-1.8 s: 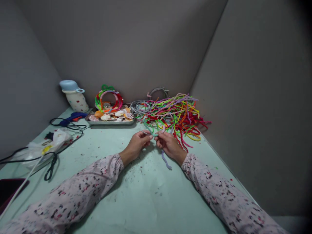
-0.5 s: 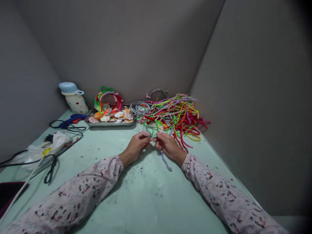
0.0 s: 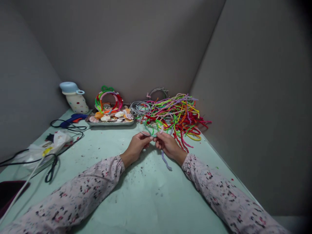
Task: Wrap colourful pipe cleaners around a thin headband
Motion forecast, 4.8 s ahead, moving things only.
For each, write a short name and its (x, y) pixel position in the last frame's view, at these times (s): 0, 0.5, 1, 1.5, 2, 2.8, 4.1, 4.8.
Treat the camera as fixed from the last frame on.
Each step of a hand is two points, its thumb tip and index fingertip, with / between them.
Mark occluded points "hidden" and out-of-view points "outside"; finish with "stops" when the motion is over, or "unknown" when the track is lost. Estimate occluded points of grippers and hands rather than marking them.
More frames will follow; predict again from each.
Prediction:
mint green pipe cleaner: (150, 131) (150, 131) (151, 132) (152, 133) (152, 134) (151, 134) (152, 134) (149, 144)

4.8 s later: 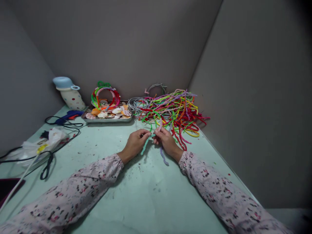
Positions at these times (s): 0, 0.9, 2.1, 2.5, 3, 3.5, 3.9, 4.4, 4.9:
mint green pipe cleaner: (147, 141) (150, 142) (152, 142) (153, 141) (154, 141) (154, 141) (154, 139) stops

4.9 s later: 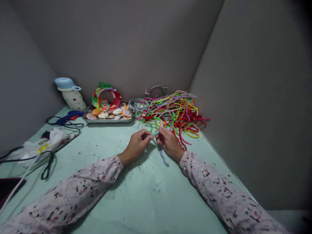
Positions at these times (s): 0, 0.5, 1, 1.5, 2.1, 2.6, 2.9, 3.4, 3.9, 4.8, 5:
mint green pipe cleaner: (155, 139) (154, 138) (154, 137) (152, 134) stops
right hand: (160, 127)/(158, 133) (160, 127)/(158, 132) (160, 128)/(158, 132) (156, 132)/(155, 133) (155, 132)/(156, 134) (155, 132)/(156, 135) (155, 132)/(156, 134) (157, 130)/(156, 133) (160, 127)/(159, 130) stops

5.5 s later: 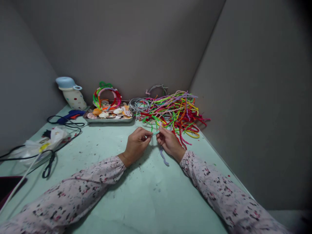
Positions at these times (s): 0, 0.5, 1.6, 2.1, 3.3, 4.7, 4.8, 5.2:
thin metal headband: (148, 135) (148, 135) (147, 129) (145, 128) (142, 128) stops
left hand: (149, 137)/(153, 135) (150, 136)/(153, 134) (148, 133)/(147, 126) (151, 133)/(150, 135) (149, 132)/(148, 137) (150, 132)/(148, 135) stops

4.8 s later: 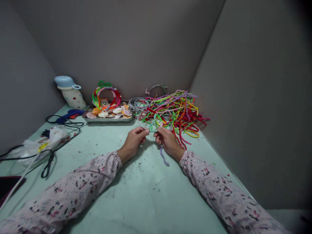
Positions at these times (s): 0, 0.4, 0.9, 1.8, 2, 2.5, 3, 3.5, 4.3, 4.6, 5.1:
thin metal headband: (141, 127) (141, 127) (141, 127) (141, 126) (141, 126) (141, 127) (141, 127) (141, 127) (145, 130) (146, 132) (146, 133)

